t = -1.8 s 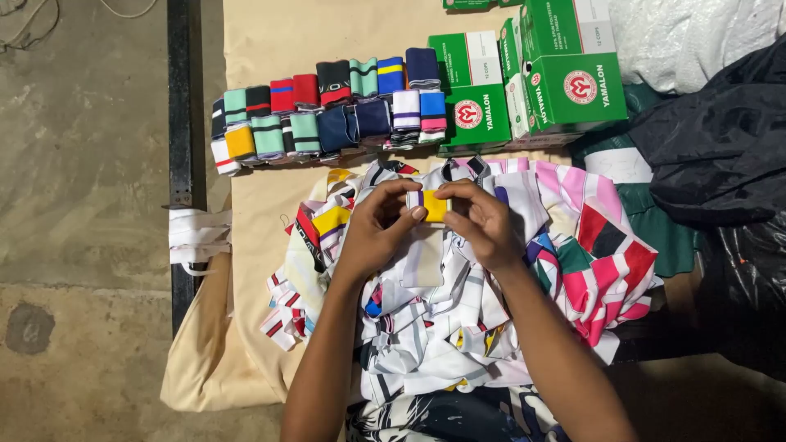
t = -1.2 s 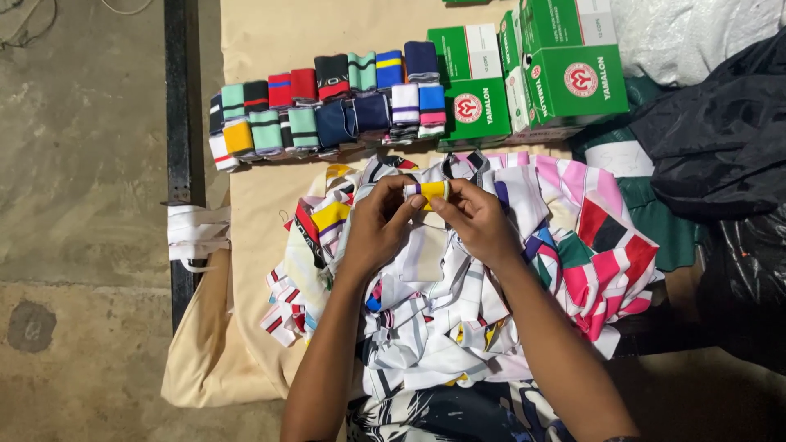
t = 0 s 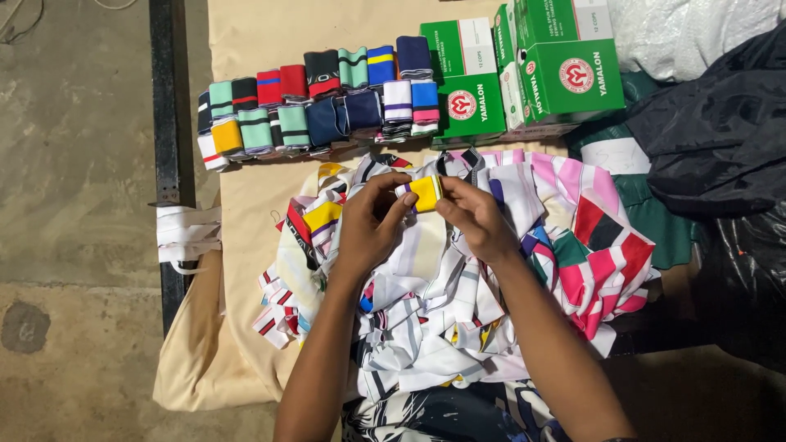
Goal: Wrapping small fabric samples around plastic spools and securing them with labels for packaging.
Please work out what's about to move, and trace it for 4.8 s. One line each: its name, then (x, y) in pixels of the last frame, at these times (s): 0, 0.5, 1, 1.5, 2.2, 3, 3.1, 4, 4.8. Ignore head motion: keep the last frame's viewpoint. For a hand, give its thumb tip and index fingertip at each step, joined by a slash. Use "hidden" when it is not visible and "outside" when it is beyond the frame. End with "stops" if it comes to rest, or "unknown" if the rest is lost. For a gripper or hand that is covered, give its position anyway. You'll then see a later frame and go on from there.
left hand: (413, 196)/(408, 177) (419, 204)/(413, 181) (414, 196)/(415, 194) (416, 203)/(412, 193) (419, 206)/(415, 194) (408, 210)/(413, 189) (404, 213)/(412, 189) (415, 201)/(416, 185) (413, 200)/(407, 177)
right hand: (440, 203)/(425, 187) (434, 195)/(429, 187) (433, 199)/(429, 193) (423, 211)/(428, 172) (429, 209)/(429, 194) (433, 203)/(428, 187) (435, 206)/(428, 192) (430, 205)/(430, 180) (436, 205)/(432, 169)

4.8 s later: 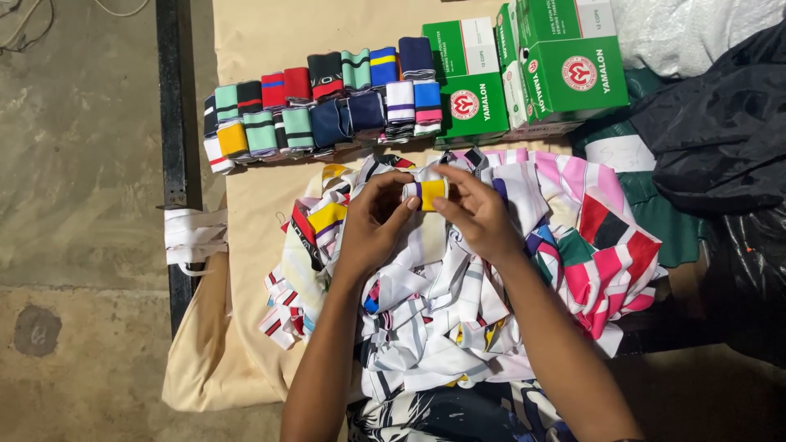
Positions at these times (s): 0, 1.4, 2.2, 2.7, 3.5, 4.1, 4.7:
left hand: (415, 200)/(410, 177) (403, 190)/(419, 180) (421, 194)/(411, 184) (414, 198)/(410, 178) (416, 195)/(415, 199) (417, 196)/(416, 199) (423, 207)/(418, 198)
right hand: (438, 205)/(434, 169) (437, 201)/(433, 184) (437, 199)/(426, 185) (433, 198)/(428, 188) (441, 192)/(449, 212) (433, 201)/(430, 196) (441, 199)/(444, 208)

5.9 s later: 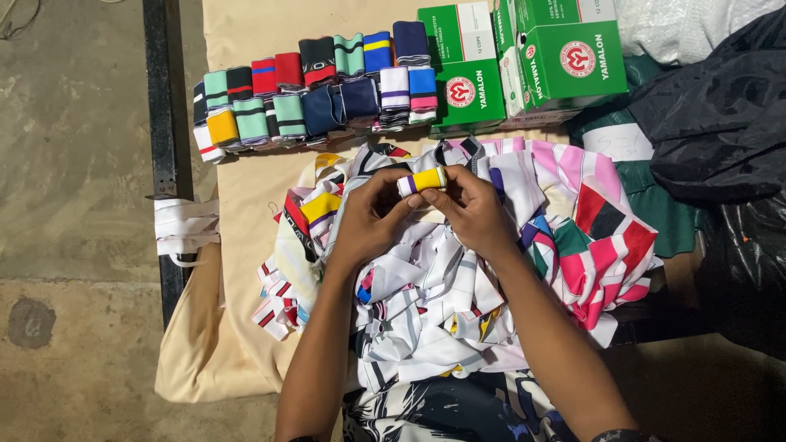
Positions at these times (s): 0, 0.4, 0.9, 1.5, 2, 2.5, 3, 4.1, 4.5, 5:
left hand: (415, 202)/(412, 180) (415, 198)/(414, 185) (414, 196)/(417, 182) (417, 198)/(413, 180) (405, 183)/(413, 167) (418, 193)/(411, 169) (409, 186)/(410, 170) (423, 202)/(418, 170) (413, 200)/(414, 174) (411, 191)/(415, 174)
right hand: (429, 193)/(430, 185) (429, 196)/(428, 189) (427, 195)/(427, 182) (432, 189)/(428, 182) (438, 190)/(433, 180) (428, 187)/(427, 166) (432, 192)/(430, 175) (457, 181)/(464, 153) (455, 200)/(444, 190) (440, 200)/(439, 177)

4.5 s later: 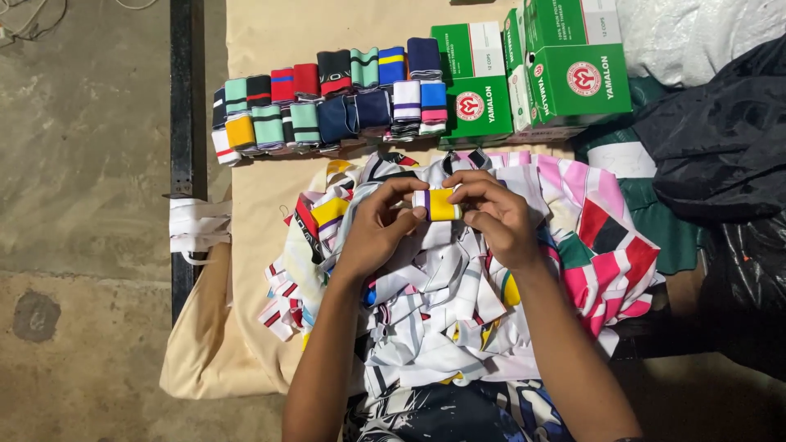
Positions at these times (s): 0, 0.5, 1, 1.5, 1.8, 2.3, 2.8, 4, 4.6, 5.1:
yellow and white fabric strip with purple stripe: (437, 205) (436, 199) (433, 212) (436, 215) (434, 213) (437, 211) (466, 139) (429, 101) stops
left hand: (421, 211)/(423, 186) (419, 203)/(423, 186) (421, 213)/(419, 190) (430, 216)/(426, 193) (429, 208)/(423, 176) (432, 220)/(425, 181) (410, 199)/(403, 170) (406, 200)/(408, 176) stops
right hand: (462, 213)/(452, 202) (447, 212)/(446, 190) (447, 216)/(444, 191) (449, 219)/(446, 196) (447, 215)/(451, 199) (452, 219)/(447, 210) (471, 145)/(475, 129) (446, 97)/(445, 79) (444, 94)/(447, 81) (443, 63)/(430, 74)

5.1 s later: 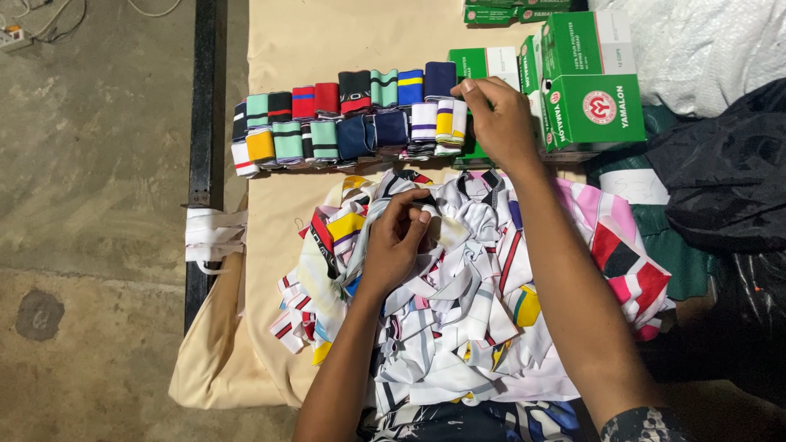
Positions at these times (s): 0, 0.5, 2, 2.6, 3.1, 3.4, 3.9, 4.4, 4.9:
yellow fabric strip with white center stripe: (450, 232) (450, 232) (443, 238) (531, 275) (543, 263) (475, 239) (503, 275) (482, 269) (478, 263)
left hand: (427, 212)/(428, 195) (427, 211)/(430, 196) (409, 216)/(415, 191) (438, 230)/(446, 215) (436, 225)/(440, 221) (464, 235)/(475, 211) (488, 306)/(507, 231) (468, 251)/(481, 242) (458, 243)/(472, 234)
right hand: (467, 82)/(453, 92) (444, 88)/(439, 92) (458, 243)/(451, 236) (620, 309)/(611, 307) (653, 242)/(637, 253) (505, 236)/(518, 249) (504, 243)/(485, 255) (574, 273)/(558, 257) (539, 256)/(533, 234)

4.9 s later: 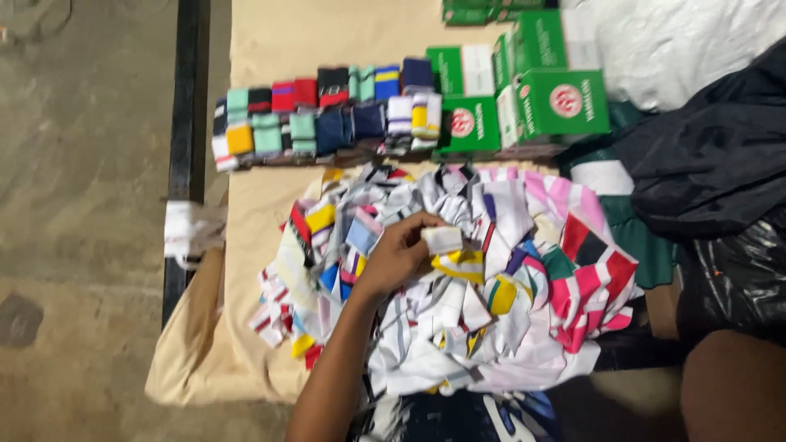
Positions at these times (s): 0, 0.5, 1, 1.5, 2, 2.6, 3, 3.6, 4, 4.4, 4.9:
yellow fabric strip with white center stripe: (454, 255) (448, 241) (447, 237) (450, 234) (452, 238) (446, 225) (451, 223) stops
left hand: (435, 236)/(448, 227) (434, 227)/(442, 220) (439, 210)/(442, 223) (444, 223)/(431, 198) (447, 228)/(448, 214) (450, 233)/(442, 226) (443, 229)/(433, 196) (437, 222)/(442, 214) stops
right hand: (505, 242)/(500, 222) (469, 227)/(467, 198) (452, 216)/(465, 189) (457, 219)/(455, 200) (455, 219)/(454, 217) (444, 236)/(445, 215) (462, 220)/(457, 214) (457, 227)/(457, 215) (463, 223)/(461, 214) (465, 223)/(461, 214) (461, 224)/(456, 219)

